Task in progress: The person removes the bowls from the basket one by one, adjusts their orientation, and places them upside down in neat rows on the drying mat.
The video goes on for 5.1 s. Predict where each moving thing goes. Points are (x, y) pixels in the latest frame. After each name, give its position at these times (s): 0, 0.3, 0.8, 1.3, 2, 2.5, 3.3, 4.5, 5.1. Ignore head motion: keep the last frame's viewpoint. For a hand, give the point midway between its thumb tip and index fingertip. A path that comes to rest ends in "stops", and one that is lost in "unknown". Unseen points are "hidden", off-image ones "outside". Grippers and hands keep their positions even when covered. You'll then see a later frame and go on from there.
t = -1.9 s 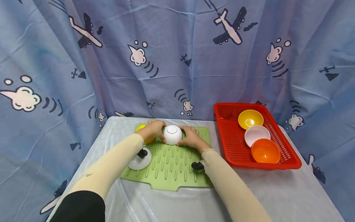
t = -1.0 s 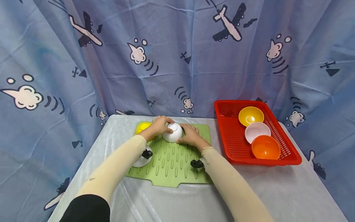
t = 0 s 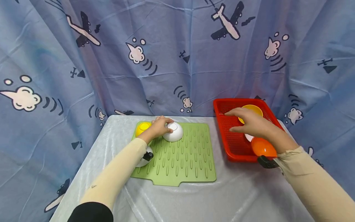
orange bowl: (264, 148) (264, 148) (264, 148) (264, 148) (265, 146) (263, 146) (259, 133) (208, 151) (192, 158)
left hand: (179, 126) (179, 126) (179, 126) (179, 126) (179, 126) (179, 126) (179, 127) (183, 133) (189, 157)
right hand: (232, 124) (253, 135) (269, 141) (271, 144) (270, 147) (268, 146) (263, 133) (213, 149) (198, 158)

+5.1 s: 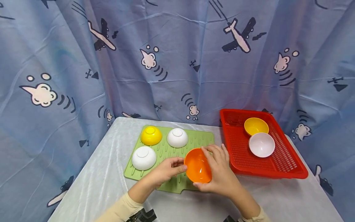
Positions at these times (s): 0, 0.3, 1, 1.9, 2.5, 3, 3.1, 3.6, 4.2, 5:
orange bowl: (199, 165) (197, 165) (194, 162) (189, 163) (177, 159) (175, 159) (174, 159) stops
left hand: (195, 164) (195, 166) (193, 166) (186, 162) (176, 156) (173, 155) (173, 156) (173, 159) (183, 156) (183, 157)
right hand: (203, 165) (202, 165) (206, 161) (199, 164) (188, 161) (186, 160) (185, 160) (185, 163) (186, 163) (203, 157)

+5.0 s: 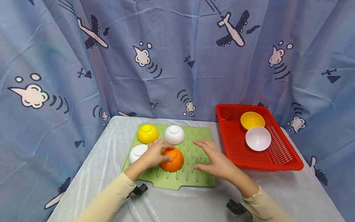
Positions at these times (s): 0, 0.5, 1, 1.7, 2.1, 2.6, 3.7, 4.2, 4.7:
white bowl: (258, 139) (258, 139) (258, 139) (257, 138) (252, 138) (251, 138) (252, 124) (239, 133) (216, 148)
right hand: (199, 154) (239, 143) (259, 138) (264, 137) (260, 137) (258, 138) (258, 124) (246, 135) (223, 149)

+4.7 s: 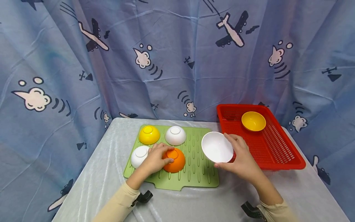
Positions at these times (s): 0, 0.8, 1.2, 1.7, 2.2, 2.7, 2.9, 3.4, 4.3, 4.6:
white bowl: (217, 148) (200, 158) (198, 158) (194, 156) (195, 160) (193, 157) (194, 153) (193, 141) (199, 133) (200, 134)
left hand: (180, 154) (193, 159) (194, 159) (192, 157) (194, 164) (190, 158) (189, 154) (192, 139) (199, 131) (199, 133)
right hand: (224, 149) (208, 160) (207, 160) (210, 154) (207, 158) (207, 159) (206, 155) (205, 143) (210, 135) (210, 136)

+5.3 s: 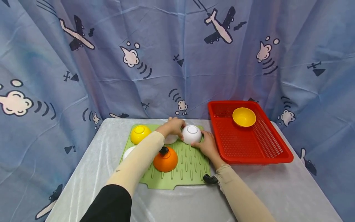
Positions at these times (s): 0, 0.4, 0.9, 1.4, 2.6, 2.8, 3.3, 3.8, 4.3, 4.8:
yellow bowl: (244, 117) (244, 117) (244, 117) (244, 117) (244, 116) (244, 117) (243, 117) (242, 117) (241, 110) (234, 112)
left hand: (190, 134) (195, 128) (198, 129) stops
right hand: (202, 137) (202, 137) (202, 137) (198, 140) (250, 115) (250, 116) (252, 118) (249, 119) (248, 111) (241, 113)

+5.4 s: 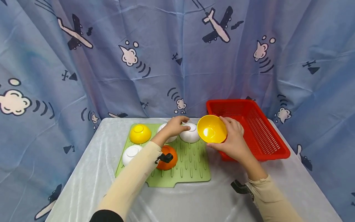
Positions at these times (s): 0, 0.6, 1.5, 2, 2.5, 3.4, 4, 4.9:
yellow bowl: (212, 129) (196, 141) (189, 145) (188, 146) (188, 147) (187, 149) (190, 151) (192, 154)
left hand: (196, 124) (190, 144) (185, 147) (186, 150) (183, 148) (184, 148) (189, 148) (191, 151)
right hand: (219, 130) (204, 143) (204, 144) (202, 144) (201, 147) (200, 149) (203, 153) (204, 156)

